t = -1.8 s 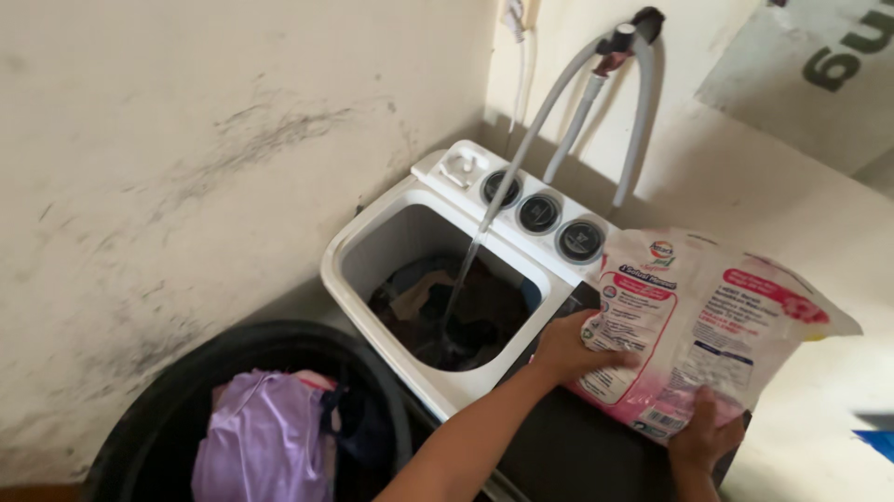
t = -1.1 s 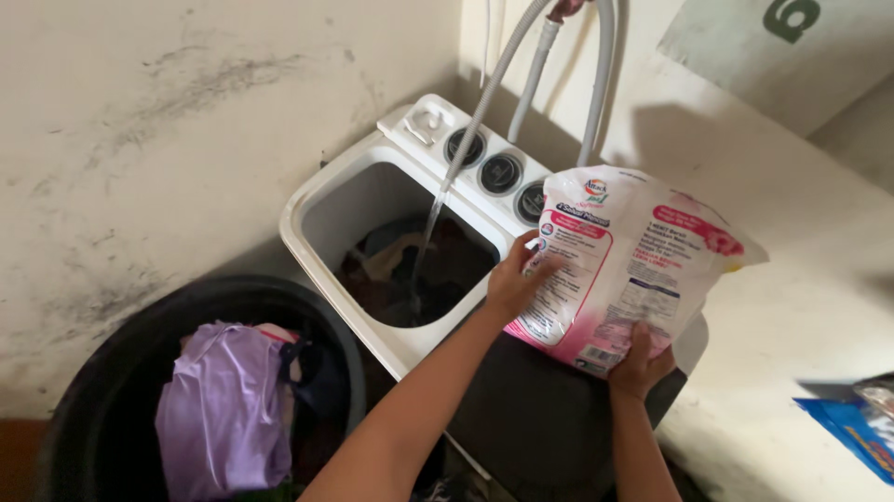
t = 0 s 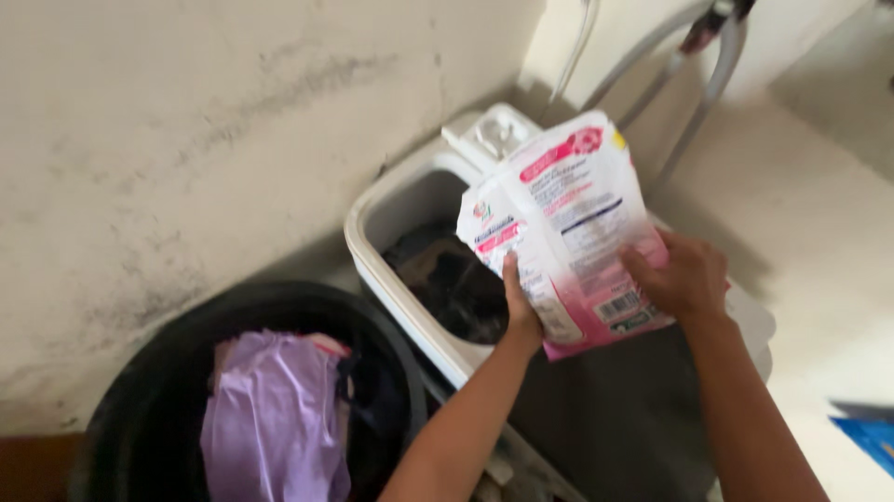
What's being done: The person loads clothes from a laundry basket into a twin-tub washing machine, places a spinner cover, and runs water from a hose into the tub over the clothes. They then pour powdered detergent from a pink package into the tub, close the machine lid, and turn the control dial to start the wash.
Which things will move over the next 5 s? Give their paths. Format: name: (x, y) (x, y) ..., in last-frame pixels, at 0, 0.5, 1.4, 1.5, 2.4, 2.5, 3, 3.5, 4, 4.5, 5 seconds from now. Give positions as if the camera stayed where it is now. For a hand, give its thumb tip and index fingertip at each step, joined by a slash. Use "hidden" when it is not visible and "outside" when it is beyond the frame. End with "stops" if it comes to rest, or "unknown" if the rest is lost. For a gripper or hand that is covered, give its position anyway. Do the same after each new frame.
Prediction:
pink and white detergent bag: (566, 234) (562, 236) (574, 236) (573, 214) (565, 212) (581, 213) (669, 254) (645, 258) (551, 221) (548, 215) (552, 211)
left hand: (508, 257)/(546, 249) (498, 247)/(540, 241) (507, 243)/(556, 228) (509, 236)/(560, 226) (495, 228)/(528, 219) (507, 238)/(539, 227) (582, 274)/(627, 259) (564, 271)/(612, 257) (481, 243)/(528, 232) (489, 220)/(535, 218) (492, 216)/(541, 213)
right hand: (625, 250)/(636, 236) (617, 242)/(628, 242) (625, 219)/(639, 231) (629, 217)/(641, 224) (627, 220)/(639, 228) (643, 228)/(657, 226) (733, 264)/(748, 260) (704, 262)/(719, 261) (589, 219)/(597, 216) (588, 201)/(604, 209) (589, 201)/(606, 212)

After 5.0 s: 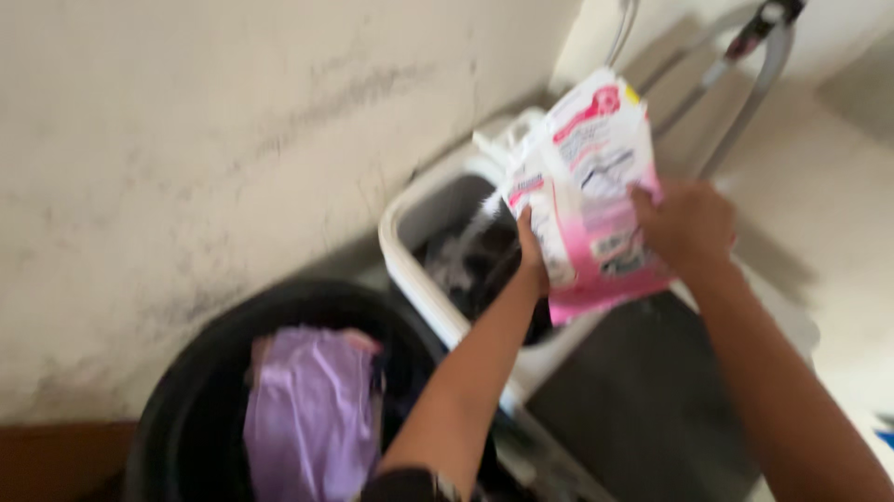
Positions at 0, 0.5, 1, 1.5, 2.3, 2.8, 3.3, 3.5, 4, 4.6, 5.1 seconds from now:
pink and white detergent bag: (587, 198) (610, 214) (651, 271) (706, 257) (631, 217) (611, 208) (602, 197) (604, 194) (622, 212) (636, 260) (612, 271)
left hand: (524, 203)/(574, 200) (539, 243)/(583, 244) (576, 273)/(635, 261) (606, 275)/(667, 265) (552, 236)/(608, 230) (543, 216)/(600, 203) (539, 202)/(595, 181) (536, 206)/(593, 186) (538, 217)/(581, 204) (532, 258)/(572, 240) (525, 227)/(569, 229)
right hand: (629, 189)/(645, 201) (663, 228)/(674, 229) (711, 281)/(718, 274) (770, 288)/(778, 274) (691, 232)/(705, 230) (671, 205)/(683, 220) (650, 180)/(657, 189) (643, 179)/(649, 177) (678, 223)/(681, 209) (699, 277)/(695, 262) (649, 269)/(652, 261)

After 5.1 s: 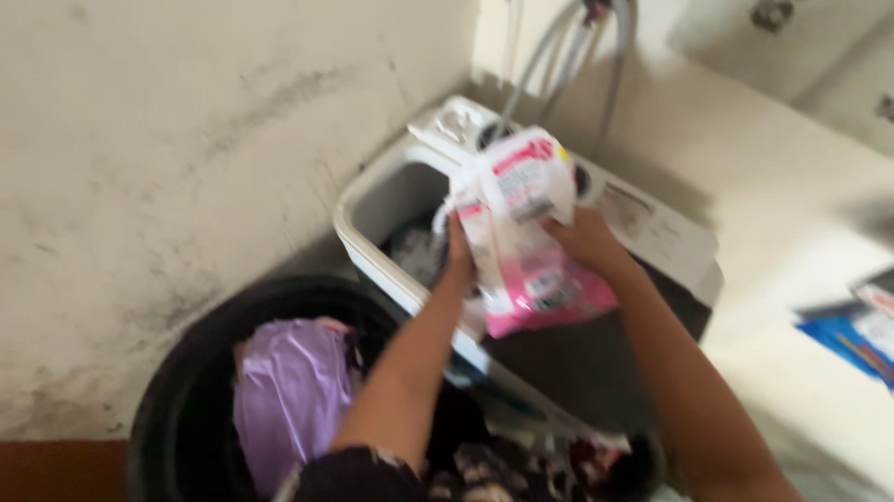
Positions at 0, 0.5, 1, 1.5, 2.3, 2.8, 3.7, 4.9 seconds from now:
pink and white detergent bag: (522, 230) (511, 207) (509, 191) (508, 212) (502, 216) (512, 224) (514, 247) (507, 252)
left hand: (445, 208)/(486, 205) (456, 183)/(492, 194) (464, 175)/(454, 216) (488, 161)/(512, 126) (503, 148)/(507, 145) (508, 164)/(514, 158) (521, 192)/(532, 187) (505, 193)/(517, 186)
right hand: (542, 218)/(549, 214) (539, 197)/(538, 197) (530, 169)/(529, 169) (508, 173)/(519, 172) (517, 215)/(531, 194) (524, 233)/(546, 206) (539, 241)/(548, 233) (538, 236)/(533, 229)

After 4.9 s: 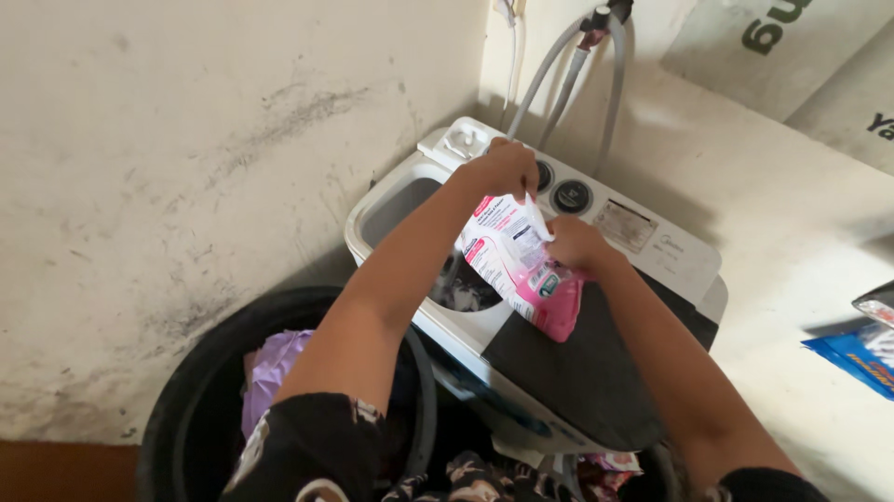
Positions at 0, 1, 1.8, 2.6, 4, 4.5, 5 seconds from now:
pink and white detergent bag: (517, 258) (496, 228) (496, 222) (511, 163) (566, 199) (578, 218) (594, 223)
left hand: (515, 200)/(527, 194) (434, 229)/(471, 229) (434, 224)/(475, 217) (456, 177)/(494, 170) (510, 211)/(530, 216) (520, 214)/(553, 218) (538, 220)/(569, 223)
right hand: (548, 243)/(543, 237) (514, 222)/(527, 224) (515, 220)/(521, 223) (523, 153)/(530, 153) (593, 198)/(601, 203) (597, 203)/(605, 199) (614, 211)/(623, 212)

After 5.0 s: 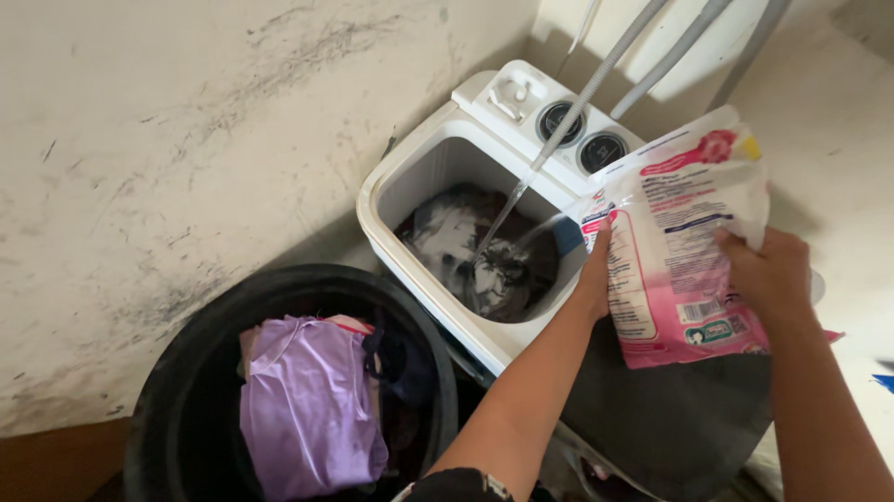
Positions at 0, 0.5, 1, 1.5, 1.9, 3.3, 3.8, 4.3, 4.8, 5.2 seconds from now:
pink and white detergent bag: (682, 240) (654, 247) (571, 220) (541, 189) (547, 189) (557, 203) (609, 241) (673, 350) (703, 496) outside
left hand: (605, 221)/(640, 226) (584, 229)/(620, 231) (508, 219)/(554, 206) (480, 191)/(522, 190) (482, 195)/(516, 185) (526, 185)/(511, 171) (595, 224)/(588, 195) (675, 388)/(673, 329) outside outside
right hand: (720, 235)/(728, 235) (691, 234)/(701, 231) (598, 195)/(613, 197) (561, 168)/(571, 164) (565, 174)/(573, 167) (674, 242)/(686, 216) (725, 268)/(731, 267) unknown

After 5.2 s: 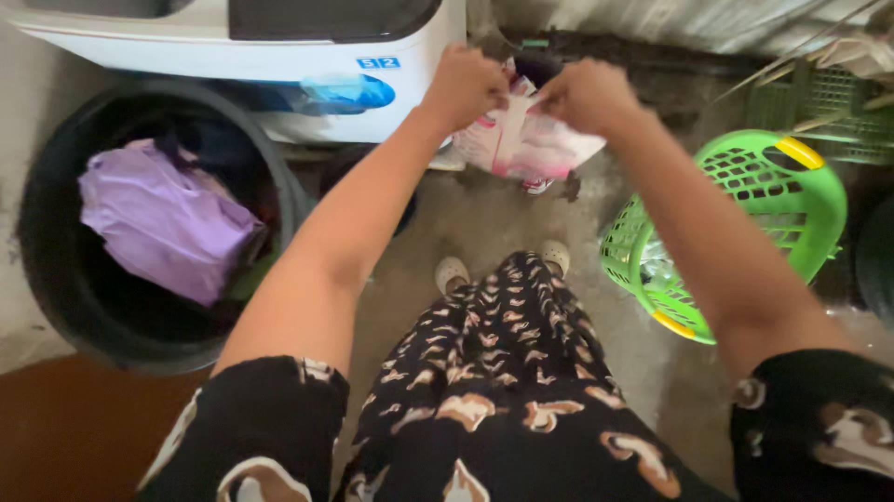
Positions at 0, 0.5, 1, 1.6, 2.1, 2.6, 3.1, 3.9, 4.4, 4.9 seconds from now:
pink and white detergent bag: (525, 135) (506, 179) (503, 188) (492, 197) (492, 197) (492, 197) hidden hidden hidden hidden
left hand: (503, 98)/(499, 95) (500, 135)/(502, 139) (495, 137)/(497, 141) (435, 115)/(435, 107) (200, 35)/(204, 39) (112, 36)/(117, 31) (98, 11)/(100, 10) (94, 19)/(108, 29) (97, 22)/(113, 37) (97, 19)/(112, 35)
right hand: (537, 115)/(542, 102) (529, 153)/(522, 153) (514, 155)/(516, 157) (512, 71)/(508, 61) outside outside outside outside outside outside

